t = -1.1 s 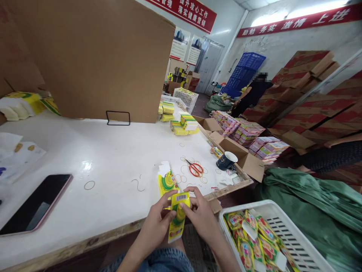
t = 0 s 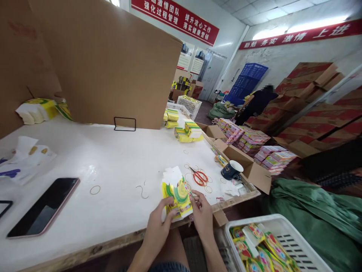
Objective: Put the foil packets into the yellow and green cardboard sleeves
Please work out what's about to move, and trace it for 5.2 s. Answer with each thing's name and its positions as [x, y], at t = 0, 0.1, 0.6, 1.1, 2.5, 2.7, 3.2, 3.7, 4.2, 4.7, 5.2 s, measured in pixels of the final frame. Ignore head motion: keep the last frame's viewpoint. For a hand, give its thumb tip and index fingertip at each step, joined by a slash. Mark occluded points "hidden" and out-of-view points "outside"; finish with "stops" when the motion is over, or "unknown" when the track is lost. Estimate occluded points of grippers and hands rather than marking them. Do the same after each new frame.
yellow and green cardboard sleeve: [182, 198] [185, 199] [174, 206] [181, 211] [201, 226] [221, 225] hidden hidden hidden hidden hidden
yellow and green cardboard sleeve: hidden hidden hidden hidden [179, 188] [179, 188] [177, 193] [180, 206] [188, 209] [184, 222] [178, 216]
left hand: [174, 209]/[176, 199] [172, 202]/[173, 192] [174, 203]/[178, 199] [178, 208]/[170, 188] [196, 224]/[189, 200] [194, 218]/[192, 201] [175, 219]/[179, 199] [175, 206]/[180, 198] [178, 208]/[181, 200] [180, 214]/[187, 203] [176, 205]/[178, 200]
right hand: [190, 195]/[190, 191] [194, 198]/[192, 194] [180, 212]/[178, 210] [186, 207]/[186, 189] [196, 206]/[192, 199] [223, 212]/[217, 205] [184, 200]/[184, 197] [188, 206]/[188, 204] [188, 211]/[183, 209] [188, 215]/[177, 214] [183, 212]/[182, 222]

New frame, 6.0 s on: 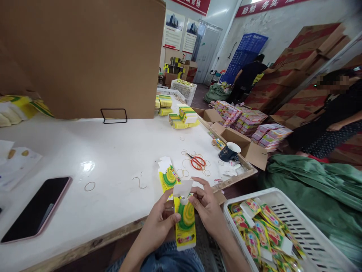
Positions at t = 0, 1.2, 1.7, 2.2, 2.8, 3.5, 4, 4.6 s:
yellow and green cardboard sleeve: [169, 177] [169, 177] [169, 177] [169, 177] [168, 179] [174, 197] [187, 187] [184, 204]
left hand: [184, 213]/[179, 186] [191, 226]/[188, 210] [174, 231]/[173, 203] [155, 198]/[160, 185] [119, 209]/[139, 188] [171, 191]/[176, 186] [165, 184]/[159, 174] [176, 195]/[178, 186]
right hand: [191, 194]/[188, 182] [189, 217]/[185, 209] [183, 219]/[180, 209] [257, 215]/[260, 207] [173, 183]/[176, 179] [182, 189]/[180, 188] [191, 188]/[191, 187] [182, 195]/[180, 196]

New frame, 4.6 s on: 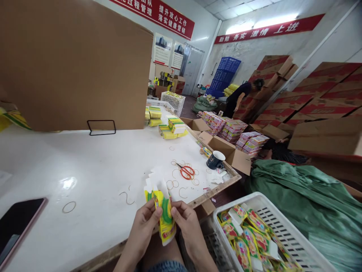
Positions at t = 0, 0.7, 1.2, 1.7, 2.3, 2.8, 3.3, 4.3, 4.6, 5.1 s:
yellow and green cardboard sleeve: [164, 215] [168, 232] [170, 232] [172, 229] hidden hidden hidden hidden hidden hidden
yellow and green cardboard sleeve: [156, 196] [156, 196] [156, 196] [156, 196] [156, 196] [157, 199] [152, 219] [152, 236] [161, 221] [171, 241]
left hand: [164, 208]/[166, 199] [169, 224]/[166, 203] [170, 224]/[167, 199] [171, 223]/[168, 200] [157, 211]/[153, 197] [159, 208]/[158, 202] [158, 220]/[166, 200] [167, 218]/[174, 214] [165, 212]/[163, 204] [174, 233]/[169, 210]
right hand: [170, 208]/[168, 209] [177, 213]/[174, 202] [184, 205]/[177, 202] [173, 216]/[173, 199] [214, 202]/[217, 196] [169, 198]/[168, 191] [170, 210]/[174, 204] [180, 207]/[179, 200] [172, 212]/[171, 222] [179, 212]/[178, 218]

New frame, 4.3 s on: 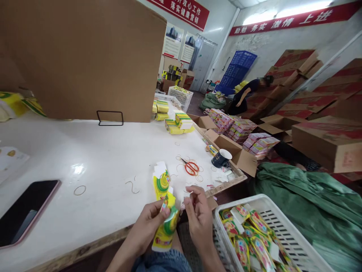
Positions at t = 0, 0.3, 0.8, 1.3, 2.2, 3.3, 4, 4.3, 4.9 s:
yellow and green cardboard sleeve: [166, 223] [170, 210] [180, 230] [177, 215] [243, 205] hidden hidden hidden hidden
yellow and green cardboard sleeve: [162, 181] [162, 181] [162, 181] [162, 181] [162, 181] [165, 199] [164, 205] [168, 202] [179, 218]
left hand: [172, 209]/[179, 206] [170, 203]/[168, 195] [178, 224]/[174, 202] [174, 212]/[173, 192] [172, 208]/[173, 191] [163, 200]/[168, 191] [161, 195]/[160, 192] [165, 202]/[155, 184] [176, 215]/[168, 187]
right hand: [186, 200]/[184, 193] [176, 204]/[175, 213] [184, 205]/[183, 210] [184, 205]/[180, 196] [225, 198]/[226, 194] [171, 202]/[169, 200] [168, 206]/[173, 213] [177, 197]/[178, 182] [186, 194]/[182, 187]

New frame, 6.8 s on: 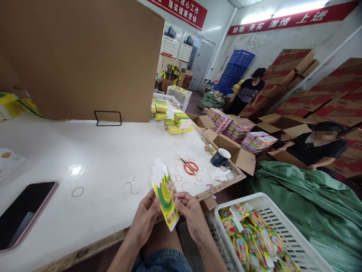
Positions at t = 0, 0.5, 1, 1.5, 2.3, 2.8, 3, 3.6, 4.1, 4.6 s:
yellow and green cardboard sleeve: [167, 201] [169, 200] [184, 228] [188, 219] [239, 216] hidden hidden hidden hidden hidden
yellow and green cardboard sleeve: hidden hidden [165, 185] [165, 185] [165, 185] [165, 189] [164, 189] [164, 191] [160, 197] [145, 218]
left hand: [161, 196]/[165, 186] [166, 197]/[156, 184] [180, 221]/[176, 196] [183, 214]/[182, 195] unknown
right hand: [175, 199]/[174, 197] [172, 202]/[176, 206] [188, 201]/[187, 207] [189, 211]/[187, 194] [231, 202]/[228, 196] [173, 191]/[175, 186] [171, 195]/[174, 193] [174, 192]/[176, 192] [170, 198]/[172, 196] [160, 216]/[162, 209]

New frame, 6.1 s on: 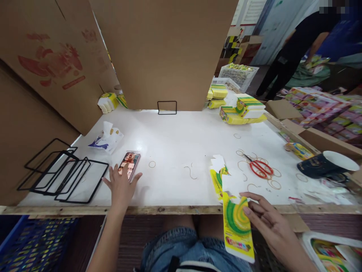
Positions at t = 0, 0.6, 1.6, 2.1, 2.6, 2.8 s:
yellow and green cardboard sleeve: [238, 222] [226, 219] [230, 220] [247, 230] hidden hidden
left hand: [139, 172]/[129, 164] [220, 222]/[218, 191] [225, 218]/[227, 195] [241, 228]/[243, 202] [225, 203]/[228, 186] [222, 202]/[223, 188]
right hand: [245, 208]/[241, 197] [236, 205]/[233, 197] [231, 211]/[230, 196] [246, 207]/[241, 202] [267, 200]/[271, 198] [233, 184]/[239, 183]

